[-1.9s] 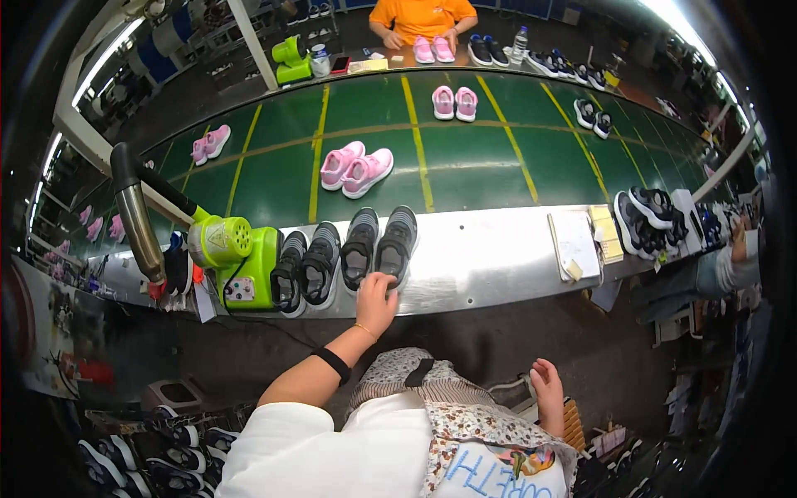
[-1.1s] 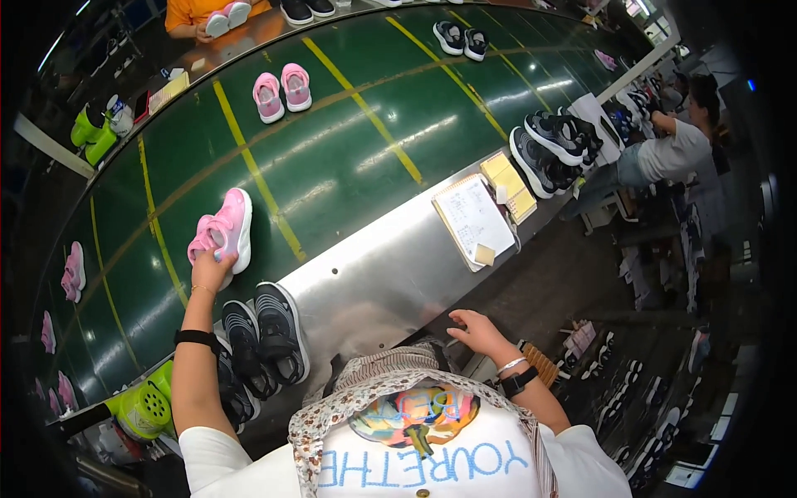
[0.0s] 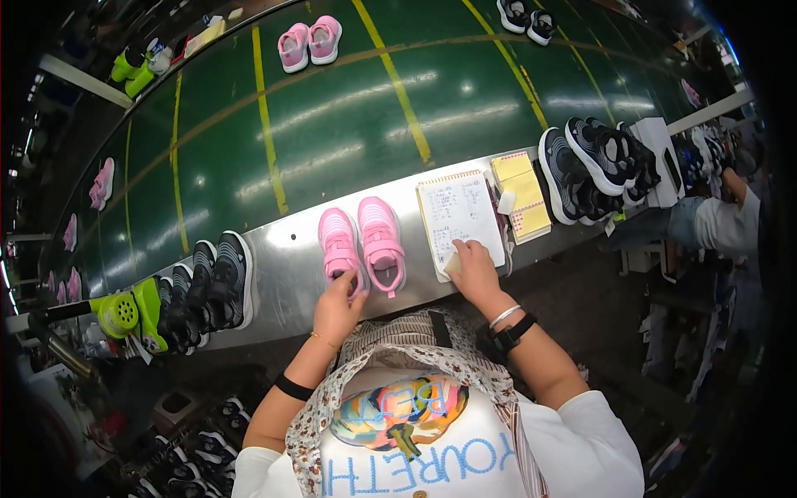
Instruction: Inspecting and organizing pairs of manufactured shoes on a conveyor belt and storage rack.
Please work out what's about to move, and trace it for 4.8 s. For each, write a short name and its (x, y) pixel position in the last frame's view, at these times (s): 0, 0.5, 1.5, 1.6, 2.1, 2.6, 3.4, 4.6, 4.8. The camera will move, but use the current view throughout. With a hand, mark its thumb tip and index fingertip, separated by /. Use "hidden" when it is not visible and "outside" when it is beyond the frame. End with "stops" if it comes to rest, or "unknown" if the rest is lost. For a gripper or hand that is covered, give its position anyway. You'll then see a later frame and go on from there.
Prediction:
pink child's sneaker (left foot): (340, 247) (340, 249) (341, 251) (341, 252) (342, 252) (342, 251) (333, 256) (335, 270) (338, 268)
left hand: (366, 297)/(353, 273) (344, 277)/(350, 246) (349, 279)/(331, 256) (348, 280)/(331, 257) (344, 280)/(331, 258) (345, 278)/(331, 257) (332, 278)/(326, 262) (337, 288)/(324, 267) (322, 271)/(316, 257)
right hand: (456, 274)/(456, 247) (388, 261)/(370, 236) (393, 269)/(405, 235) stops

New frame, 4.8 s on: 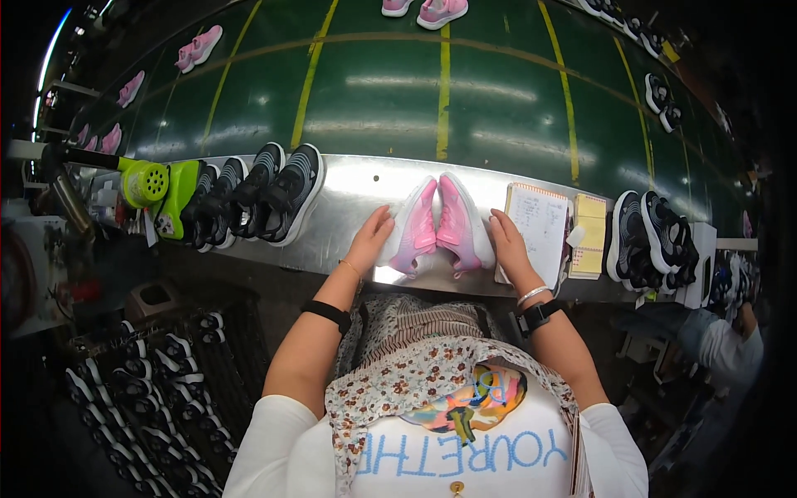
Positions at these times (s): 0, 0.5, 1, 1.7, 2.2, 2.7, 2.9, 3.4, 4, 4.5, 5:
pink child's sneaker (left foot): (413, 225) (404, 205) (418, 204) (414, 211) (411, 203) (411, 204) (420, 202) (453, 194) (465, 176) (593, 99) (593, 99)
pink child's sneaker (right foot): (461, 224) (478, 209) (472, 209) (455, 206) (456, 197) (456, 197) (462, 193) (499, 154) (499, 175) (618, 104) (618, 104)
left hand: (390, 223)/(387, 208) (384, 201)/(408, 197) (395, 199)/(426, 193) (399, 229)/(392, 203) (418, 229)/(426, 205) (419, 224)/(428, 204) (424, 219)/(420, 187) (364, 263)/(355, 220) (363, 267)/(359, 220) (366, 265)/(364, 220) (354, 154)/(341, 124)
right hand: (489, 224)/(492, 208) (494, 203)/(469, 203) (493, 202)/(460, 200) (465, 236)/(466, 220) (423, 266)/(423, 244) (427, 261)/(432, 244) (434, 251)/(441, 232) (555, 212)/(502, 181) (499, 215)/(496, 198) (546, 167)/(545, 135) (437, 253)/(455, 244)

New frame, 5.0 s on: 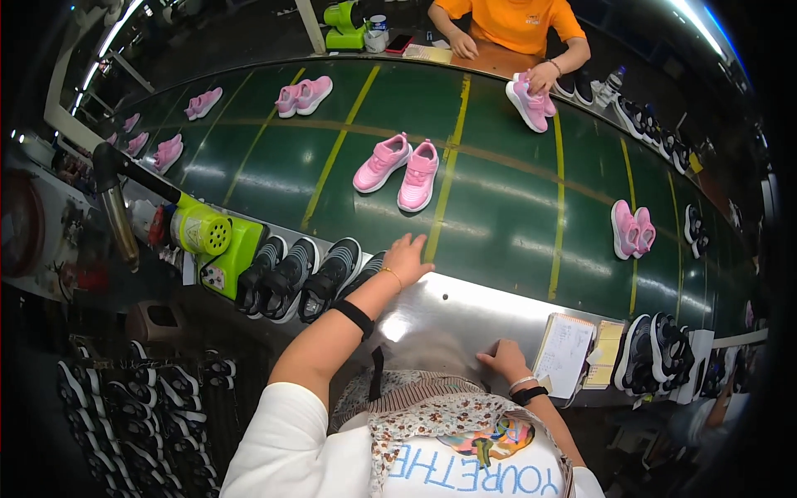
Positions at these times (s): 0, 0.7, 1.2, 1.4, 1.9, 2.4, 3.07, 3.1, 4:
pair of pink child's sneakers: (401, 169) (428, 164) (469, 333) (472, 350) (472, 360) (460, 468) outside outside (207, 489)
left hand: (431, 268)/(421, 236) (435, 210)/(442, 183) (428, 343)/(441, 341) (423, 349)/(433, 337) (468, 343)/(463, 329) (474, 377)/(460, 369) (375, 420)/(363, 410) (372, 424)/(360, 413) (253, 455)/(246, 450)
right hand: (479, 361)/(494, 354) (471, 369)/(494, 356) (480, 358)/(493, 346) (483, 356)/(492, 347) (487, 351)/(490, 345) (498, 364)/(490, 345) (402, 381)/(383, 368) (395, 381)/(377, 371) (303, 370)/(303, 364)

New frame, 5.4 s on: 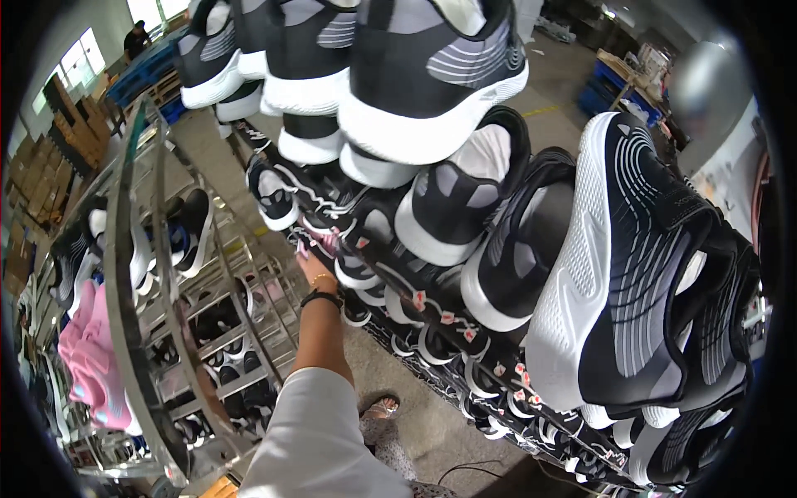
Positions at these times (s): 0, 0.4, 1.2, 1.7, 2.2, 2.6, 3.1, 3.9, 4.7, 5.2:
left hand: (317, 252)/(311, 246) (332, 264)/(320, 255) (439, 480)/(439, 470) outside outside outside unknown
right hand: (483, 454)/(477, 452) (474, 467)/(469, 463) outside outside outside outside unknown

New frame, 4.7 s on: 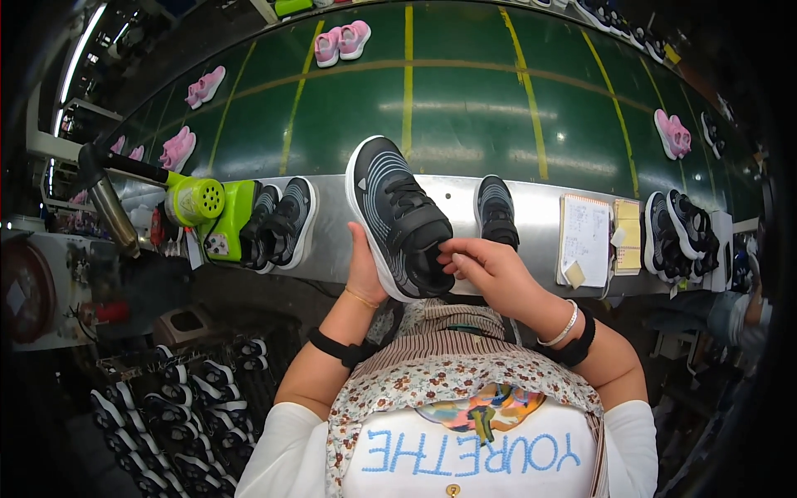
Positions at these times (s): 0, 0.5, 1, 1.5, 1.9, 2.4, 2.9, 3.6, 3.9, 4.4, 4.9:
black strap sneaker (left foot): (398, 219) (395, 208) (416, 215) (431, 230) (412, 193) (428, 184) (420, 170) (432, 165) (466, 171) (442, 169) (401, 169)
left hand: (350, 218)/(404, 205) (379, 225)/(388, 196) (375, 208)/(414, 198) (395, 212)/(438, 213) (382, 205)/(418, 187) (423, 219)/(404, 175) (393, 197)/(389, 161) (377, 164)/(450, 156) (455, 225)/(438, 158) (418, 204)/(424, 163) (363, 172)/(412, 161)
right hand: (456, 260)/(445, 248) (435, 255)/(439, 215) (475, 178)/(474, 169) (467, 183)/(467, 165) (461, 244)/(460, 230) (462, 250)/(459, 238) (478, 229)/(482, 203) (550, 219)/(560, 187) (481, 248)/(476, 203) (491, 239)/(478, 216) (514, 225)/(501, 209)

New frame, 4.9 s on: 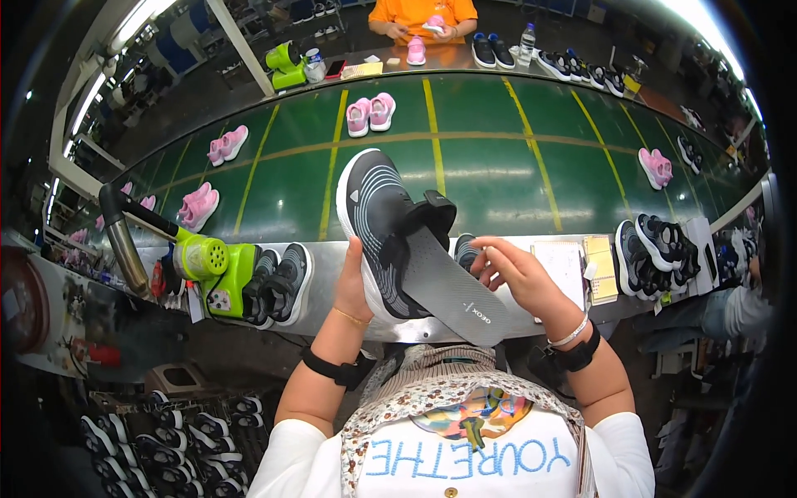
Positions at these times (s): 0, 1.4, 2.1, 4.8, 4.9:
black strap sneaker (left foot): (386, 234) (430, 233) (433, 268) hidden hidden
gray insole: (451, 289) (468, 265) hidden hidden hidden
left hand: (354, 234)/(393, 224) (404, 222)/(439, 224) (419, 266)/(421, 279) (299, 315)/(286, 298) (297, 312)/(285, 301)
right hand: (479, 268)/(468, 257) (489, 293)/(510, 246) (433, 319)/(445, 308) outside (614, 472)/(630, 466)

